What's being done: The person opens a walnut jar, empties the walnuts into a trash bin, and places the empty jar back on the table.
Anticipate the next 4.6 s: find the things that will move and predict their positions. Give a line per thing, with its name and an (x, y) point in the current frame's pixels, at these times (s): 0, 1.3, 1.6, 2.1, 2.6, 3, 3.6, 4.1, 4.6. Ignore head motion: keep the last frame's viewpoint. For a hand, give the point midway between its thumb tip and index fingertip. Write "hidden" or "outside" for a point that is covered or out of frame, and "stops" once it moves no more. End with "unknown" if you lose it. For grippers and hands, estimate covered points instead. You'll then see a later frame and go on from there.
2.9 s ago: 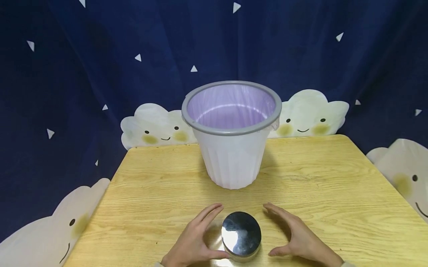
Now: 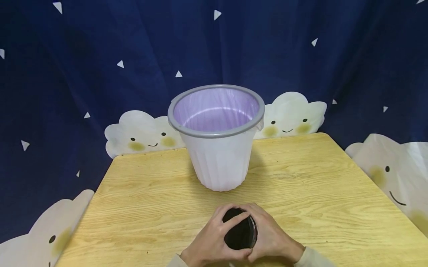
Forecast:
black round jar lid: (237, 228) (235, 226) (235, 226) (242, 221) (240, 219) (238, 218) (238, 222) stops
clear walnut jar with dark red label: (250, 233) (249, 229) (249, 229) (254, 229) (253, 228) (250, 228) (253, 225) stops
left hand: (253, 231) (248, 226) (248, 222) (250, 211) (247, 208) (243, 206) (249, 222) stops
right hand: (239, 231) (243, 229) (242, 230) (243, 224) (242, 224) (241, 224) (245, 220) stops

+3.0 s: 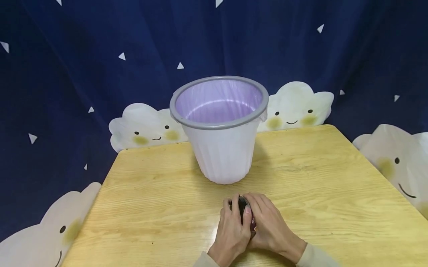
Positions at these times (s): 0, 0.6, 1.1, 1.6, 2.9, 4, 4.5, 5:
clear walnut jar with dark red label: (253, 221) (256, 218) (256, 216) (256, 216) (255, 216) (252, 210) stops
left hand: (245, 199) (251, 215) (249, 215) (249, 216) (249, 222) (245, 213) stops
right hand: (244, 217) (248, 213) (250, 215) (247, 213) (244, 214) (242, 207) stops

